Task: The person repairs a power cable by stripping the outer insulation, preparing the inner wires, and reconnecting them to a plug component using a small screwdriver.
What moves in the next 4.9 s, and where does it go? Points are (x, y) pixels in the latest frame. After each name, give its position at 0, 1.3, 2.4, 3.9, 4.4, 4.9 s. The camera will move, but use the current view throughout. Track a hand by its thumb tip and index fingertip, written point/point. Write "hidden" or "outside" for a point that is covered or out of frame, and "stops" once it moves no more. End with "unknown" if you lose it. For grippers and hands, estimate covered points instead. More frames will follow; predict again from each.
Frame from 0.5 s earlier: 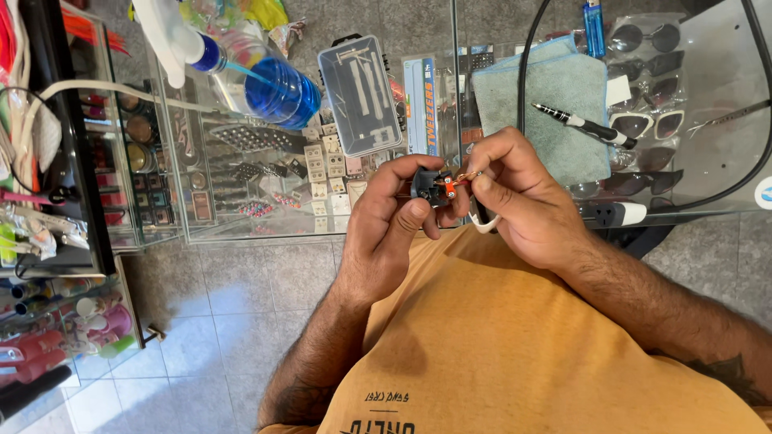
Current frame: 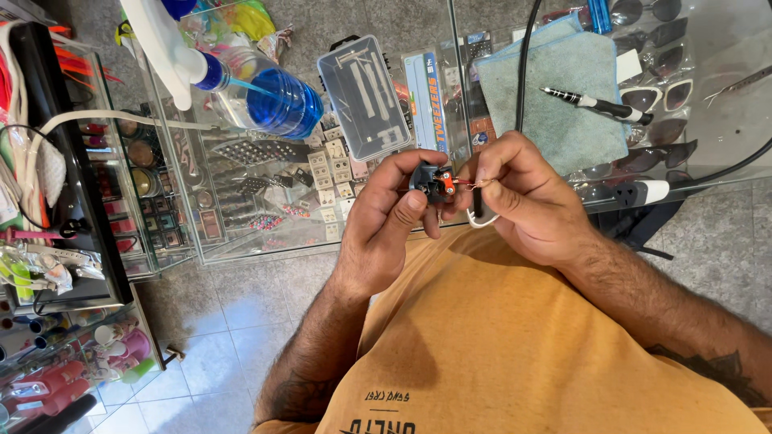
black and orange plug insert: (432, 183) (528, 239) (534, 200) (541, 208) (553, 211) (554, 209)
white plug cover: (480, 216) (591, 254) (594, 224) (607, 227) (598, 222) (598, 222)
black power cable: (522, 75) (608, 103) (605, 59) (616, 56) (607, 52) (608, 52)
left hand: (419, 188)/(440, 157) (521, 249)/(528, 202) (522, 200)/(540, 159) (541, 225)/(548, 179) (554, 234)/(554, 202) (555, 234)/(554, 206)
right hand: (485, 183)/(487, 176) (574, 214)/(557, 205) (588, 179)/(577, 174) (603, 192)/(593, 189) (595, 186)/(589, 181) (594, 187)/(588, 182)

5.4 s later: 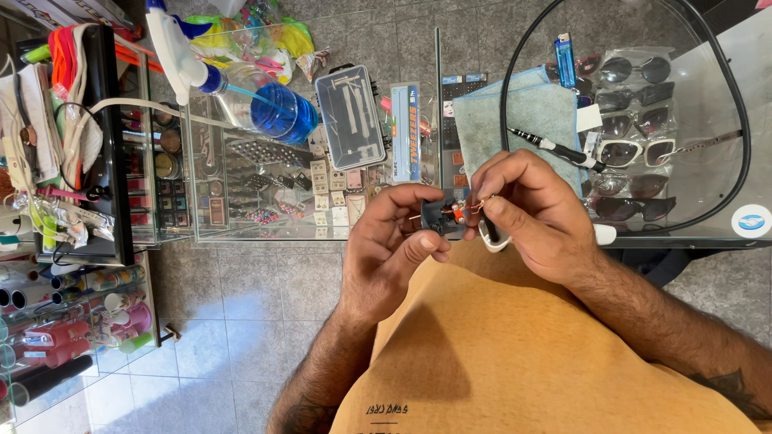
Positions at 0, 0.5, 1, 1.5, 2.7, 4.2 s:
black and orange plug insert: (442, 216) (435, 213) (438, 216) (439, 213) (414, 192) (435, 227)
white plug cover: (495, 237) (494, 242) (497, 241) (495, 236) (455, 213) (473, 221)
black power cable: (503, 101) (504, 101) (503, 101) (506, 100) (500, 96) (493, 118)
black and silver screwdriver: (557, 148) (557, 148) (557, 148) (557, 148) (557, 148) (523, 249)
left hand: (437, 234)/(436, 196) (414, 210)/(445, 187) (418, 214)/(443, 187) (418, 214)/(440, 189) (408, 211)/(417, 180) (464, 239)/(441, 207)
right hand: (488, 203)/(485, 200) (485, 206)/(482, 201) (490, 199)/(482, 198) (487, 191)/(478, 191) (566, 188)/(567, 170) (543, 264)/(539, 241)

